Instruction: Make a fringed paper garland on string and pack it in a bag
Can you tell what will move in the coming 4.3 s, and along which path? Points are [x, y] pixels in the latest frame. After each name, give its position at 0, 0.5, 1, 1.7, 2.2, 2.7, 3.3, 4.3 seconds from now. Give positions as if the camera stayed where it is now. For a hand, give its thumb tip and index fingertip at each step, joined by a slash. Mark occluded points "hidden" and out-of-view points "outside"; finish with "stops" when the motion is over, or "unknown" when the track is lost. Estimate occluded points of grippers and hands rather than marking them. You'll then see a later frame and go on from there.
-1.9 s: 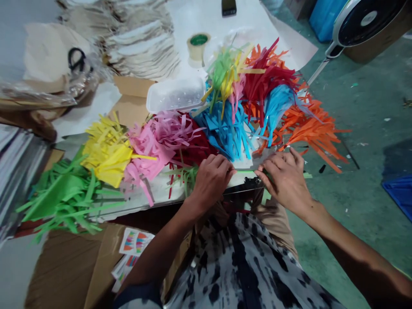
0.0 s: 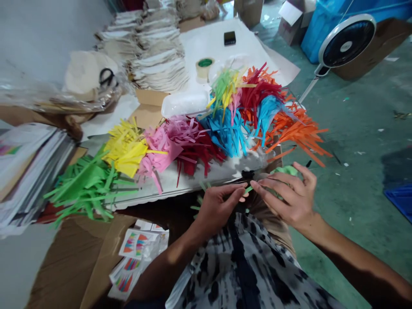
green paper tassel: [248, 188] [236, 217] [234, 207] [246, 199] [238, 176] [212, 173] [199, 190] [201, 184]
left hand: [248, 190]/[251, 190] [253, 201]/[249, 205] [245, 181]/[241, 183] [255, 187]/[253, 191] [238, 178]/[237, 183] [212, 176]/[210, 178] [198, 159]/[200, 160] [214, 166]/[214, 166]
right hand: [261, 189]/[250, 193] [253, 189]/[247, 191] [242, 173]/[241, 177] [278, 152]/[275, 154] [220, 96]/[218, 100] [199, 108]/[196, 105] [194, 110]/[194, 111] [216, 165]/[216, 164]

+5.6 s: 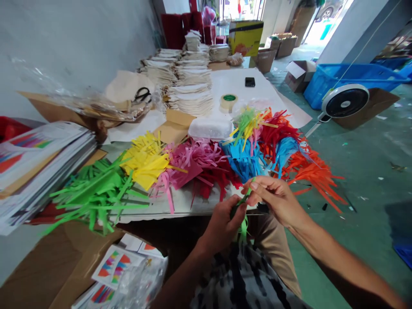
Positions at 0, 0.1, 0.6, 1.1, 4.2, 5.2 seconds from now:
green paper tassel: [243, 215] [243, 211] [252, 108] hidden [247, 117] [247, 117]
white string: hidden hidden hidden hidden outside [366, 220]
left hand: [246, 203]/[244, 214] [244, 203]/[240, 215] [209, 243]/[208, 255] outside [329, 170]/[291, 174] [313, 183]/[289, 191]
right hand: [251, 182]/[246, 190] [252, 172]/[248, 179] [236, 128]/[229, 124] unknown

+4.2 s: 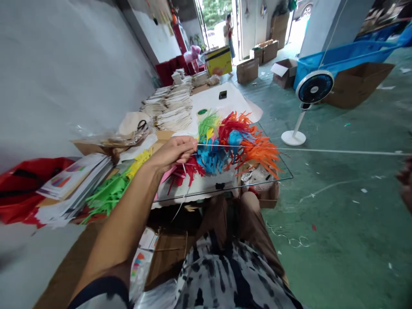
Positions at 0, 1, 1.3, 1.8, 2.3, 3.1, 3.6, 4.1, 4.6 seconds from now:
white string: [290, 149] [282, 179] [250, 183] [245, 159] [244, 166] [241, 159] stops
orange paper tassel: [260, 153] [260, 153] [260, 153] [260, 153] [260, 153] [251, 148] [250, 151] stops
left hand: [202, 143]/[192, 151] [219, 156]/[213, 166] [244, 175]/[238, 181] [234, 160]/[234, 164] [237, 167]/[237, 170] [235, 152]/[235, 154] [237, 154]/[236, 154] [236, 153]/[234, 154] [233, 154]/[234, 153]

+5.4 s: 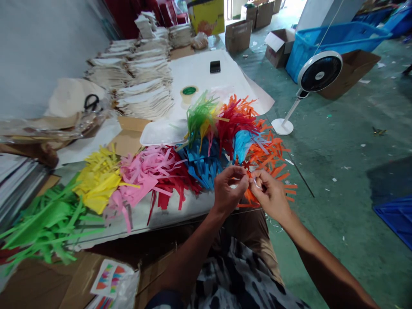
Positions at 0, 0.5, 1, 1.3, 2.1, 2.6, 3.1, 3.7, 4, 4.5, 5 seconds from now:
white string: [256, 182] [256, 180] [251, 185] [252, 183] [263, 183] [257, 170] [263, 174] [261, 178] [259, 179] [256, 178] [253, 171]
orange paper tassel: [263, 167] [254, 191] [256, 185] [256, 185] [256, 191] [257, 191] [259, 191] [255, 190] [254, 190] [255, 192] [257, 193]
left hand: [249, 177]/[246, 175] [248, 176]/[245, 176] [242, 180]/[241, 175] [241, 174]/[237, 173] [253, 178]/[242, 175] [256, 183]/[244, 176] [251, 177]/[242, 173] [250, 175]/[242, 169] [245, 175]/[242, 166] [253, 173]/[249, 171] [249, 164]/[246, 159]
right hand: [250, 181]/[250, 182] [250, 179]/[249, 182] [245, 184]/[245, 184] [244, 179]/[243, 180] [256, 161]/[249, 160] [255, 159]/[248, 157] [254, 174]/[255, 181] [254, 180]/[250, 178] [254, 179]/[250, 177] [257, 180]/[253, 178] [256, 175]/[250, 171]

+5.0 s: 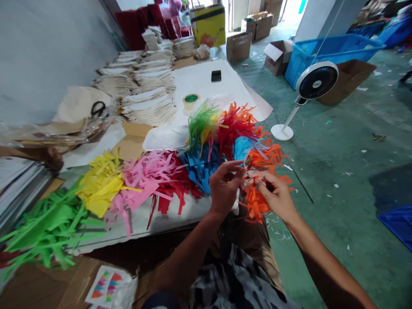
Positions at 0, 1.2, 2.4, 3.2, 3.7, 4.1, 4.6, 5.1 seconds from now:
white string: [252, 176] [262, 160] [257, 164] [267, 193] [268, 195] [262, 175] [264, 173] [255, 171]
blue paper tassel: [242, 149] [245, 151] [246, 162] [247, 165] [247, 166] [248, 168] [248, 168] [247, 165]
left hand: [248, 170]/[246, 165] [253, 165]/[250, 163] [258, 178]/[252, 174] [255, 175]/[248, 172] [253, 173]/[247, 173] [255, 175]/[248, 175] [255, 175]/[250, 175] [250, 167]/[244, 171]
right hand: [255, 180]/[249, 176] [262, 165]/[259, 167] [257, 171]/[256, 171] [255, 172]/[254, 171] [255, 173]/[253, 173] [255, 172]/[253, 175] [257, 170]/[254, 172] [258, 175]/[257, 178]

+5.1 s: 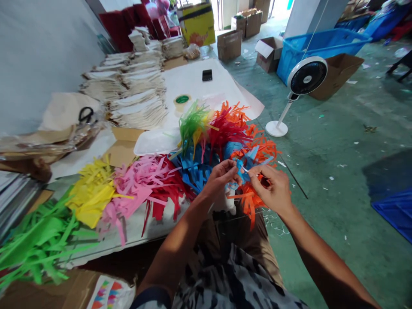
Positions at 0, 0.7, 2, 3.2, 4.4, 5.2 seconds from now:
white string: [247, 171] [255, 174] [252, 162] [248, 193] [254, 198] [254, 199]
orange paper tassel: [251, 199] [253, 200] [256, 201] [232, 194] [237, 194] [237, 196]
blue paper tassel: [240, 165] [241, 170] [244, 165] [223, 169] [232, 166] [234, 169]
red paper tassel: [225, 127] [225, 127] [225, 127] [215, 135] [217, 139] [217, 141]
left hand: [242, 167]/[237, 171] [246, 168]/[242, 174] [251, 183]/[251, 169] [228, 156]/[230, 154] [237, 157]/[232, 150] [241, 157]/[242, 153]
right hand: [251, 174]/[250, 178] [251, 173]/[253, 179] [256, 159]/[256, 161] [229, 157]/[229, 154] [244, 155]/[245, 138] [245, 158]/[241, 148]

